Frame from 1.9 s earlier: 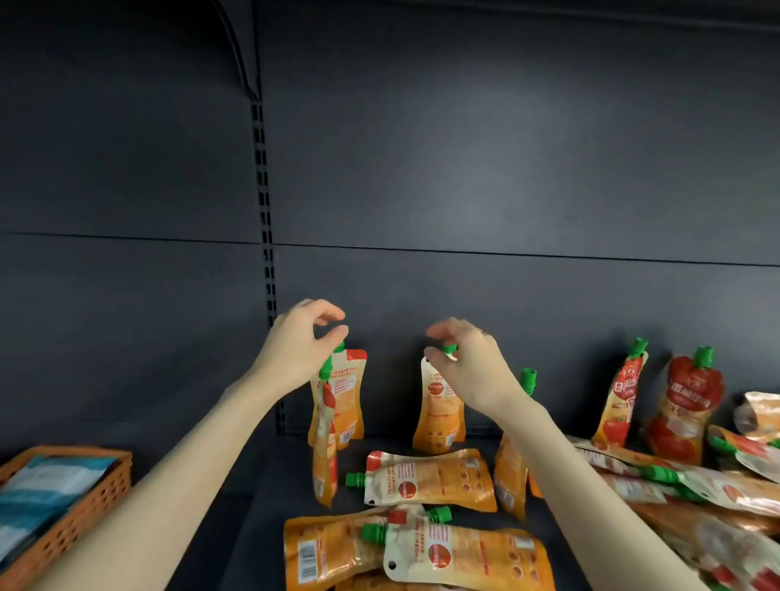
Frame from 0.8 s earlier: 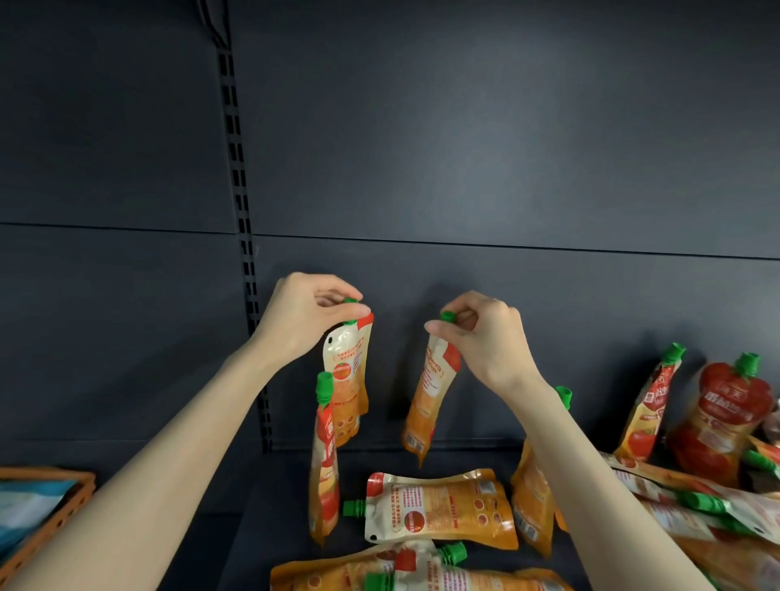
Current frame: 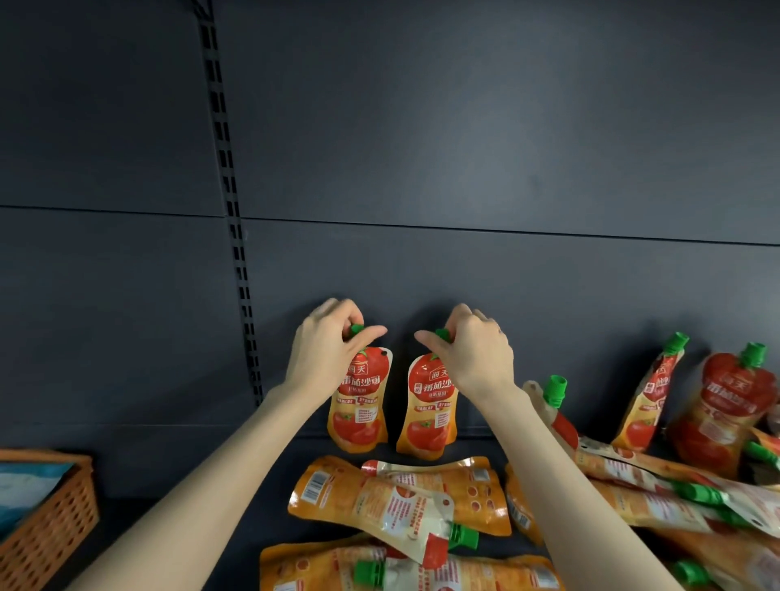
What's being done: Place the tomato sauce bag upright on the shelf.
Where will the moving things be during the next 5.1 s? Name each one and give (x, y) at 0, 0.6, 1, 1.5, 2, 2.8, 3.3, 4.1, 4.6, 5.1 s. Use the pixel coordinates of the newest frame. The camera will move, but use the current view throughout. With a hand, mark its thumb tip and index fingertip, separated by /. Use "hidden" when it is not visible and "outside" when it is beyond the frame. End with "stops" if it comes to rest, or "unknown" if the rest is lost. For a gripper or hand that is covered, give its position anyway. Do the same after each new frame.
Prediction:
tomato sauce pouch with green cap: (429, 403) (426, 403) (423, 403) (463, 405) stops
tomato sauce pouch with green cap: (457, 490) (457, 490) (457, 490) (457, 490) (457, 490) (457, 490) (448, 491) (414, 464) (405, 477) (425, 464)
tomato sauce pouch with green cap: (542, 433) (542, 433) (542, 433) (542, 433) (541, 463) (535, 463) (543, 468) (525, 468) (517, 441) (553, 447)
left hand: (382, 326)/(355, 329) (360, 342)/(357, 331) (356, 345)/(350, 327) (392, 377)/(385, 353) (503, 497)/(484, 458) (492, 475)/(475, 431) (473, 499)/(446, 447) (444, 475)/(415, 434) (394, 482)/(377, 474) (405, 510)/(383, 474)
right hand: (420, 325)/(448, 324) (419, 329)/(436, 324) (418, 331)/(433, 327) (472, 336)/(473, 322) (541, 458)/(545, 411) (538, 445)/(534, 430) (544, 456)/(541, 431) (513, 467)/(516, 428) (508, 439)/(516, 406) (524, 462)/(510, 455)

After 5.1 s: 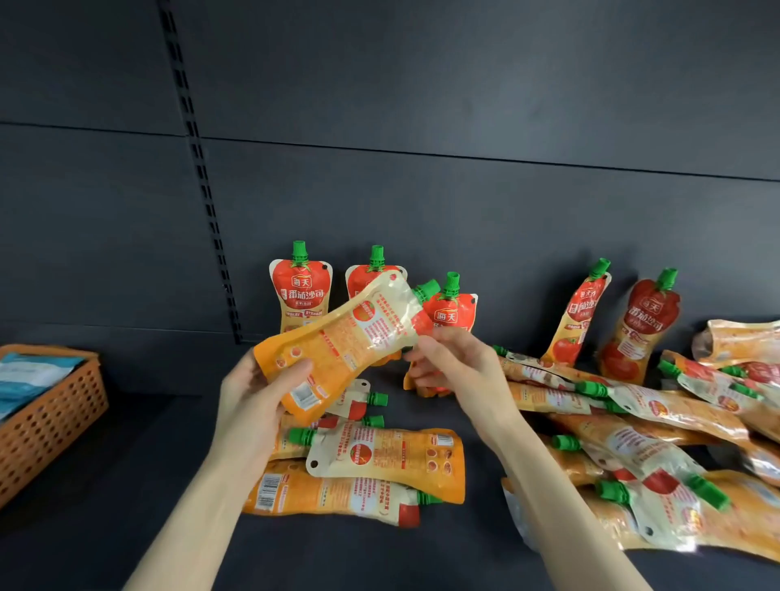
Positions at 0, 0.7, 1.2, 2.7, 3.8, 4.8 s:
tomato sauce pouch with green cap: (341, 401) (341, 401) (341, 401) (341, 401) (341, 401) (308, 408)
tomato sauce pouch with green cap: (345, 344) (383, 373) (366, 315) (370, 332) (358, 327) (358, 327)
tomato sauce pouch with green cap: (383, 457) (383, 457) (383, 457) (383, 457) (383, 457) (365, 439)
left hand: (315, 365)/(305, 344) (392, 359)/(408, 365) (382, 319)/(362, 290) (371, 339)/(362, 304) (355, 355)/(335, 325) (316, 409)/(309, 382)
right hand: (420, 340)/(415, 339) (414, 324)/(416, 303) (430, 338)/(446, 309) (433, 334)/(443, 314) (441, 342)/(460, 320) (370, 456)/(375, 424)

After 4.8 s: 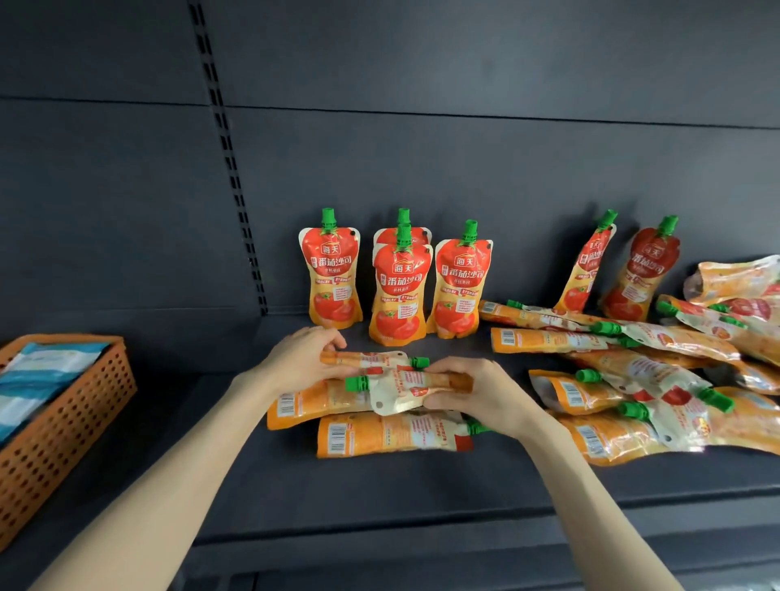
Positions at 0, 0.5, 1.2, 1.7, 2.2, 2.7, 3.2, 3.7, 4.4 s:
tomato sauce pouch with green cap: (363, 361) (317, 296) (339, 296) (353, 314) (353, 314) (356, 303) stops
tomato sauce pouch with green cap: (414, 386) (424, 313) (434, 301) (435, 315) (432, 314) (429, 296) stops
tomato sauce pouch with green cap: (322, 401) (322, 401) (322, 401) (322, 401) (322, 401) (322, 401) (400, 442) (425, 444) (414, 385)
tomato sauce pouch with green cap: (394, 434) (394, 434) (394, 434) (394, 434) (394, 434) (394, 434) (437, 487) (464, 510) (495, 379)
left hand: (362, 366)/(348, 343) (304, 286)/(326, 287) (351, 304)/(342, 280) (362, 335)/(352, 311) (359, 336)/(347, 308) (357, 382)/(326, 356) (402, 453)/(354, 420) (403, 459)/(379, 442) (416, 387)/(409, 365)
right hand: (423, 399)/(421, 372) (438, 299)/(412, 299) (421, 307)/(425, 286) (426, 328)/(432, 299) (424, 324)/(434, 298) (425, 392)/(439, 366) (464, 495)/(463, 442) (493, 504)/(505, 462) (466, 342)/(467, 315)

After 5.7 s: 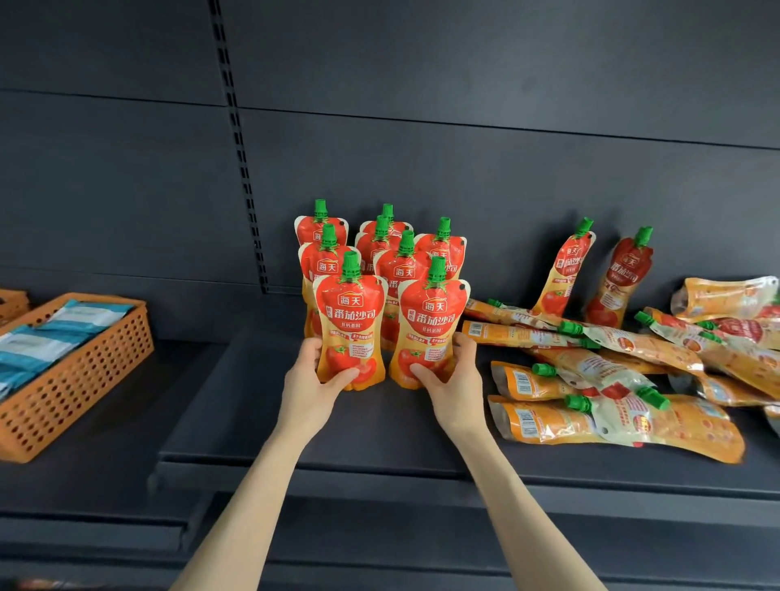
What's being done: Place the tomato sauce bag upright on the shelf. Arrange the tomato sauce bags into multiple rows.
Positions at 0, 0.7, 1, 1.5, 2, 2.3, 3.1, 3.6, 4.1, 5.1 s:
tomato sauce pouch with green cap: (565, 271) (565, 271) (565, 271) (565, 271) (573, 270) (574, 272) (566, 274) (575, 274) (585, 273) (638, 261)
tomato sauce pouch with green cap: (619, 279) (619, 279) (619, 279) (619, 279) (626, 283) (622, 283) (625, 273) (631, 274) (643, 272) (699, 264)
tomato sauce pouch with green cap: (640, 346) (640, 346) (640, 346) (640, 346) (640, 346) (640, 346) (640, 346) (640, 346) (640, 346) (620, 332)
left hand: (360, 365)/(337, 343) (353, 372)/(322, 341) (370, 389)/(365, 376) (556, 308)/(556, 306) (582, 254)/(556, 241) (584, 244)/(572, 238) (570, 273)/(550, 255) (574, 275)/(555, 256) (579, 280)/(559, 260) (604, 316)/(592, 300)
right hand: (412, 362)/(447, 331) (418, 366)/(447, 337) (454, 366)/(459, 352) (612, 307)/(602, 302) (631, 262)/(645, 257) (624, 257)/(629, 249) (615, 270)/(625, 249) (615, 279)/(624, 251) (621, 279)/(635, 253) (634, 344)/(622, 319)

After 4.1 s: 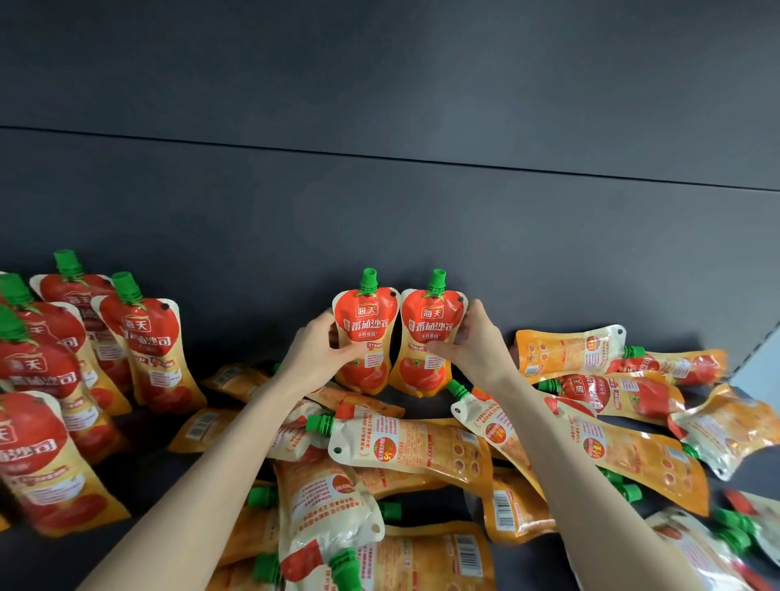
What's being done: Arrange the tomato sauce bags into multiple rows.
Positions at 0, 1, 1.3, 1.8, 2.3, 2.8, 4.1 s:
tomato sauce pouch with green cap: (407, 447) (381, 433) (396, 406) (387, 405) (387, 403) (402, 408) (339, 533)
tomato sauce pouch with green cap: (351, 402) (351, 402) (351, 402) (351, 400) (349, 398) (324, 378) (234, 536)
left hand: (370, 344)/(355, 314) (349, 415)/(342, 388) (314, 397)/(315, 389) (319, 378)/(289, 356) (324, 375)/(296, 372) (312, 359)/(274, 348) (192, 440)/(194, 415)
right hand: (424, 341)/(448, 304) (385, 458)/(395, 409) (403, 424)/(406, 399) (405, 422)/(402, 404) (402, 423)/(403, 398) (416, 417)/(409, 390) (270, 530)/(285, 496)

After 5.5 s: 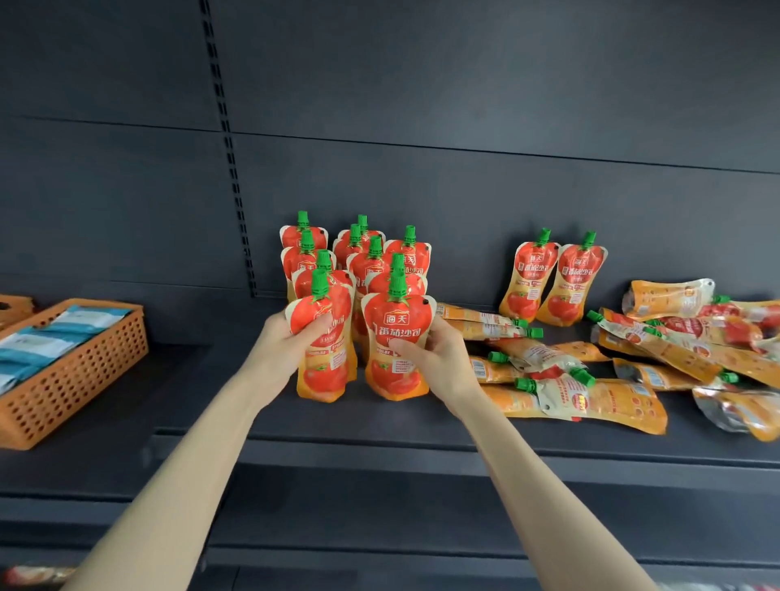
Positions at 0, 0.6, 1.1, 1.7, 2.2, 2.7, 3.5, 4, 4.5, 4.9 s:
tomato sauce pouch with green cap: (478, 331) (478, 331) (478, 331) (478, 331) (482, 331) (509, 304) (565, 292) (557, 298) stops
tomato sauce pouch with green cap: (475, 317) (475, 317) (475, 317) (475, 317) (475, 317) (475, 317) (475, 317) (496, 310) (492, 307) (523, 269)
left hand: (334, 316)/(337, 303) (324, 358)/(312, 322) (319, 366)/(305, 344) (522, 326)/(519, 323) (524, 323)/(515, 315) (525, 302)/(521, 290) (497, 304)/(478, 291) (496, 320)/(481, 309) (493, 313)/(486, 295) (513, 276)/(500, 260)
right hand: (390, 338)/(396, 315) (384, 355)/(399, 329) (423, 358)/(425, 348) (552, 319)/(547, 314) (537, 328)/(530, 323) (554, 271)/(547, 268) (571, 287)/(568, 275) (565, 291)/(562, 281) stops

